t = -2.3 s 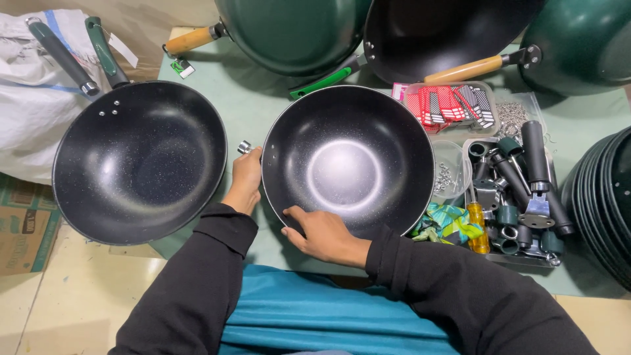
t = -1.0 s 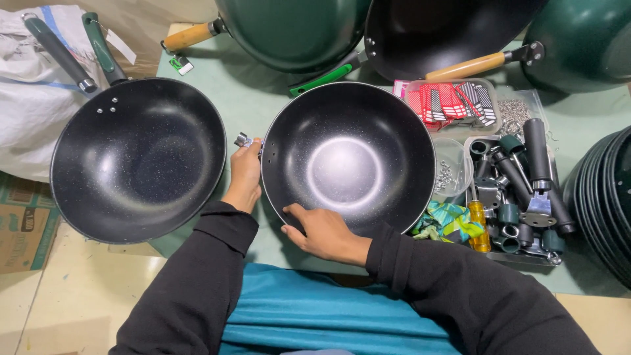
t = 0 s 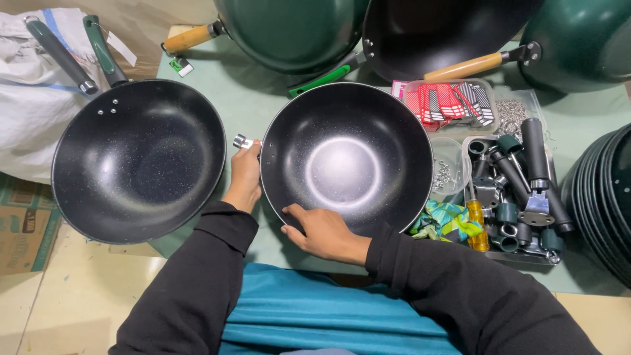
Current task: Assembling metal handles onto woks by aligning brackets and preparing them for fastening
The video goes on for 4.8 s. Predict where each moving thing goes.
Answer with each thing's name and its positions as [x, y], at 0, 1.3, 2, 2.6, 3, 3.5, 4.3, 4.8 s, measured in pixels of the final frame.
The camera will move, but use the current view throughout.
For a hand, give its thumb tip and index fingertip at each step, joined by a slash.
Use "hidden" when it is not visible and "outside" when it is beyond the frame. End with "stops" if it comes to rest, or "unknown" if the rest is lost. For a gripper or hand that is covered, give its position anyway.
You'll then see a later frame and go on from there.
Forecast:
right hand: [287, 229]/[287, 214] [288, 228]/[286, 213] [288, 229]/[287, 214] [288, 228]/[288, 212] [288, 228]/[288, 212] [288, 228]/[288, 212] [312, 204]/[302, 193] [314, 200]/[306, 193]

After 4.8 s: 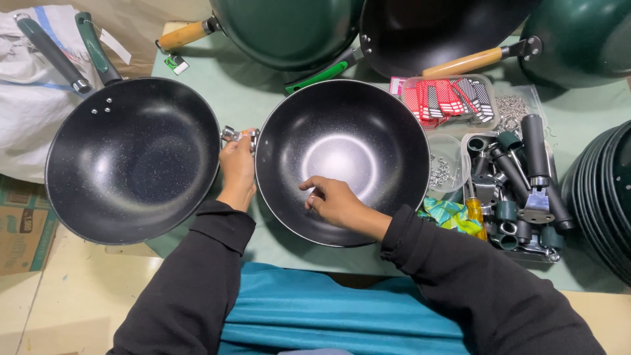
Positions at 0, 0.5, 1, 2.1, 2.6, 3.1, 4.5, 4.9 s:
chrome handle bracket: [240, 137] [224, 127] [283, 145] [230, 132] [240, 139] [242, 146] stops
small silver screw: hidden [305, 179] [298, 178] [300, 176] [301, 184] [300, 186] [297, 166] [248, 131]
left hand: [250, 133]/[254, 146] [226, 121]/[234, 124] [281, 136]/[290, 144] [239, 130]/[245, 135] [247, 138]/[254, 150] [252, 158]/[254, 158] [267, 151]/[265, 149] [259, 152]/[258, 146]
right hand: [312, 199]/[303, 192] [310, 178]/[307, 179] [303, 177]/[300, 178] [308, 180]/[301, 178] [310, 187]/[304, 185] [307, 189]/[303, 188] [304, 170]/[299, 168] [251, 132]/[248, 130]

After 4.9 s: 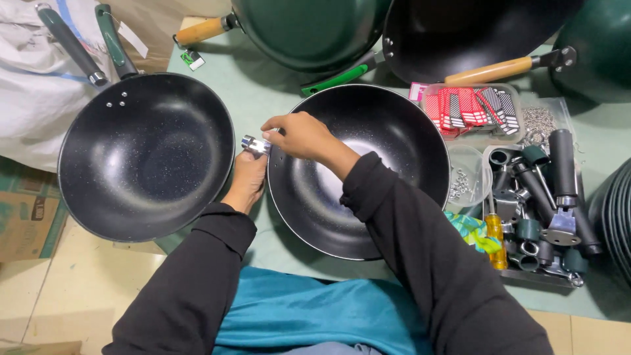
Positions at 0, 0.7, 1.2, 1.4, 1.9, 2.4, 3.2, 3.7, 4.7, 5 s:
small silver screw: [264, 133] hidden hidden hidden hidden hidden [288, 142] [289, 144] [283, 149] [283, 147]
left hand: [273, 154]/[272, 147] [270, 168]/[270, 152] [268, 166]/[271, 153] [270, 162]/[272, 149] [266, 161]/[268, 152] [273, 152]/[270, 147] [278, 153]/[272, 151] [279, 153]/[276, 148] [282, 150]/[278, 146] [276, 157]/[271, 157]
right hand: [268, 134]/[265, 132] [266, 142]/[270, 150] [266, 141]/[270, 148] [267, 142]/[271, 149] [266, 141]/[271, 148] [274, 136]/[271, 118] [290, 142]/[296, 145] [292, 148]/[287, 144] [287, 151]/[284, 147] [285, 150]/[283, 145]

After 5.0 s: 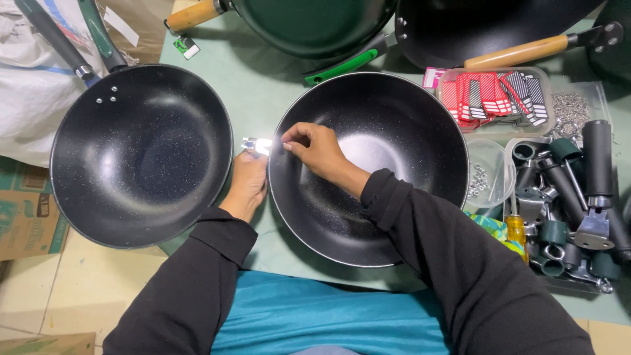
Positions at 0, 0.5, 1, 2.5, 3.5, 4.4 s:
right hand: [286, 146]/[283, 141] [287, 144]/[286, 141] [288, 144]/[289, 143] [270, 187]/[286, 146] [264, 196]/[287, 148] [263, 197]/[287, 143]

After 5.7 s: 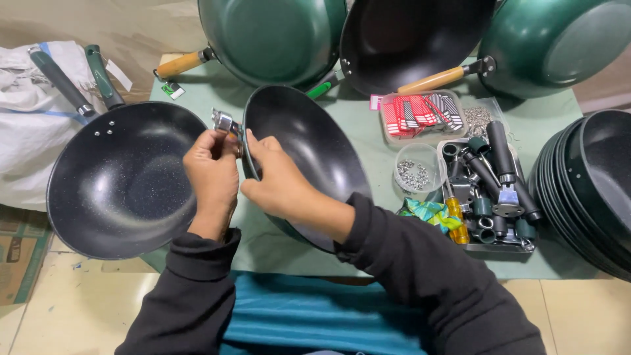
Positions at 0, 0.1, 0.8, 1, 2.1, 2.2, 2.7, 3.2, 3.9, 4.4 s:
green wok with black interior and no handle: [307, 166] [298, 163] [350, 143] [365, 141] [375, 145] [373, 144] [360, 147] [352, 150] stops
chrome handle bracket: [227, 124] [230, 115] [400, 83] [428, 84] [432, 99] [432, 99] [421, 106] [416, 110] [414, 111] [412, 113]
left hand: [232, 136]/[237, 138] [231, 125]/[235, 128] [381, 71]/[385, 72] [405, 74]/[412, 75] [417, 77]/[422, 84] [418, 79]/[422, 84] [409, 93]/[415, 95] [401, 97]/[412, 90] [398, 100]/[407, 90] [394, 102]/[405, 93]
right hand: [254, 184]/[248, 132] [257, 179]/[245, 125] [391, 147]/[379, 107] [429, 101]/[412, 88] [421, 106]/[419, 104] [422, 107]/[419, 105] [408, 118]/[406, 113] [403, 119]/[404, 117] [397, 119]/[403, 118] [396, 123]/[400, 123]

